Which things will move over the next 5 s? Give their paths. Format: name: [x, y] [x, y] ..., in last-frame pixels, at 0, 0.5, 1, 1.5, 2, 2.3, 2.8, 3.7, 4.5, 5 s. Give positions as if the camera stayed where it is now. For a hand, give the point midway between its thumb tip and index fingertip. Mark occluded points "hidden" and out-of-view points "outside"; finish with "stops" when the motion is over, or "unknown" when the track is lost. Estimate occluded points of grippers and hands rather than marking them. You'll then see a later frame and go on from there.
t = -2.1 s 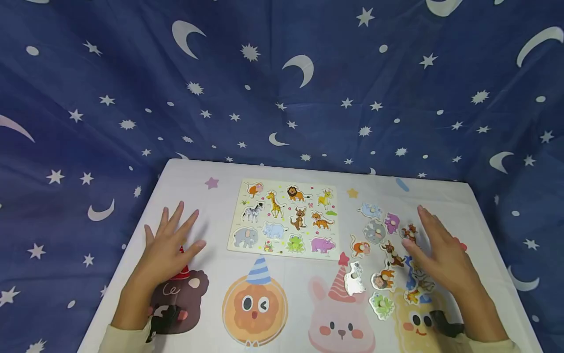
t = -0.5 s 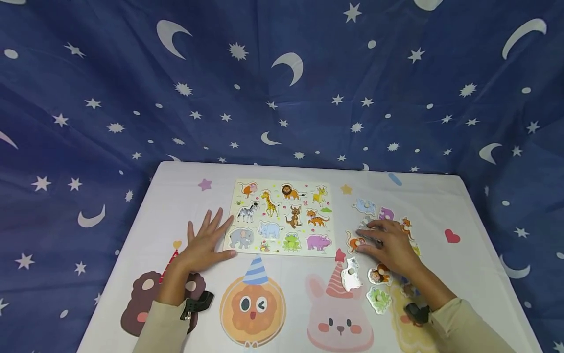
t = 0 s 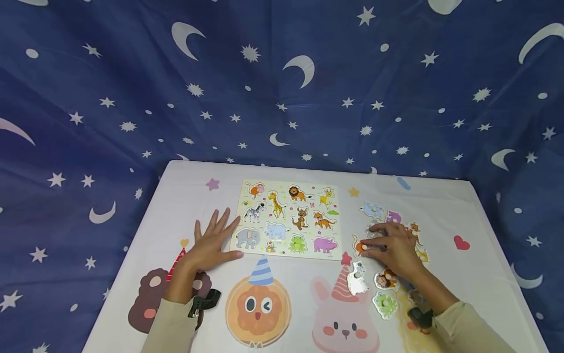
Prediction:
orange monkey puzzle piece: [360, 247] [359, 247] [359, 246] [361, 242] [344, 232] [331, 223] [312, 211] [282, 199] [255, 190] [254, 191]
right hand: [363, 248] [364, 249] [365, 248] [365, 244] [349, 232] [335, 224] [315, 212] [282, 198] [264, 189] [258, 188]

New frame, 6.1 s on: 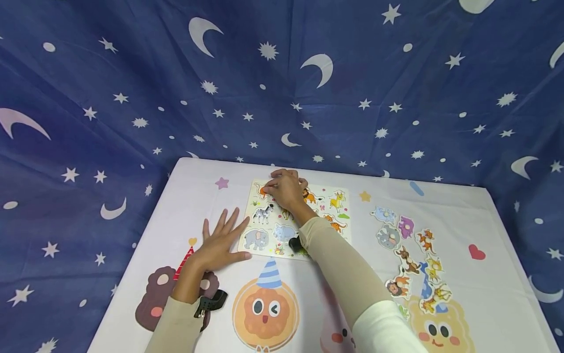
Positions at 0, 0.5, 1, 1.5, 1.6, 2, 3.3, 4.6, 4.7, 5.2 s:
yellow giraffe puzzle piece: [439, 294] [439, 294] [439, 294] [439, 294] [439, 294] [439, 294] [437, 295] [426, 285] [422, 283] [423, 273]
right hand: [263, 188] [264, 188] [290, 188] [364, 214] [384, 222] [426, 236] [436, 291] [429, 287] [428, 286] [427, 280]

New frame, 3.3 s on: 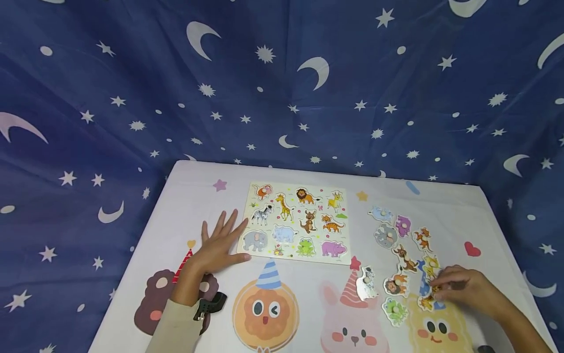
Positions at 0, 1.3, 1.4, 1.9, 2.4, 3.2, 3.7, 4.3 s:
yellow giraffe puzzle piece: [434, 292] [422, 283] [419, 281] [420, 271] [418, 257] [391, 254] [373, 243] [340, 226]
brown kangaroo puzzle piece: [406, 260] [406, 260] [406, 260] [405, 252] [402, 243] [389, 236] hidden hidden
right hand: [432, 289] [426, 285] [424, 284] [424, 278] [417, 257] [392, 260] [373, 247] [339, 229]

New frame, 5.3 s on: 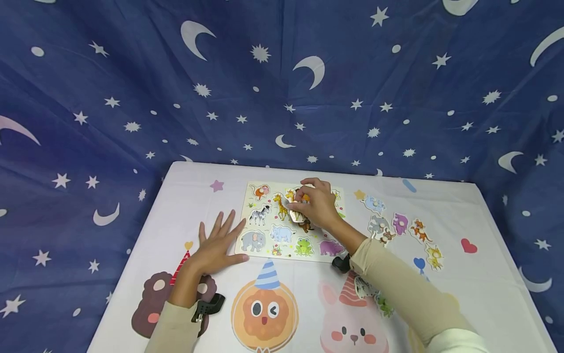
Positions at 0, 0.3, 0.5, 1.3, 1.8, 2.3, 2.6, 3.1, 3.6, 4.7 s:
yellow giraffe puzzle piece: [293, 203] [284, 204] stops
right hand: [293, 205] [284, 204] [280, 203] [279, 206] [279, 207] [290, 206] [311, 210] [356, 226] [385, 253] [393, 276]

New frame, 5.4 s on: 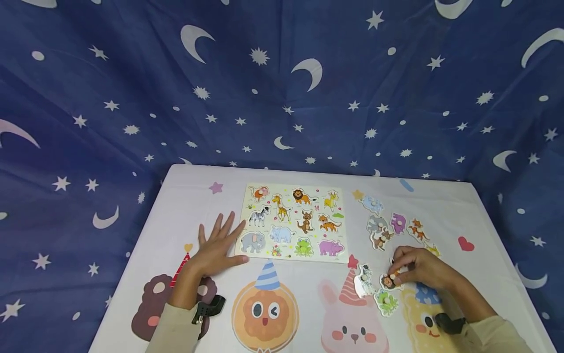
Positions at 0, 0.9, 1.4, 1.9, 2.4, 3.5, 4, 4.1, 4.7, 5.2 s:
lion puzzle piece: [392, 278] [387, 255] [367, 234] [351, 220] [332, 212] [304, 196] stops
right hand: [389, 275] [385, 254] [365, 236] [349, 221] [332, 214] [303, 197] stops

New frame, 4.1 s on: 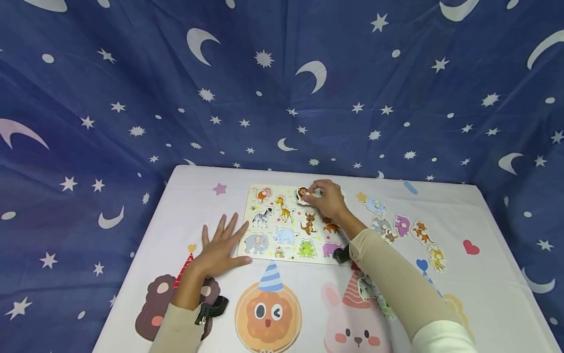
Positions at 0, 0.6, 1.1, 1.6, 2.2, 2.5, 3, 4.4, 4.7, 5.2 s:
right hand: [305, 196] [306, 198] [305, 198] [304, 197] [304, 197] [303, 198] [324, 183] [436, 231] [438, 241] [438, 252]

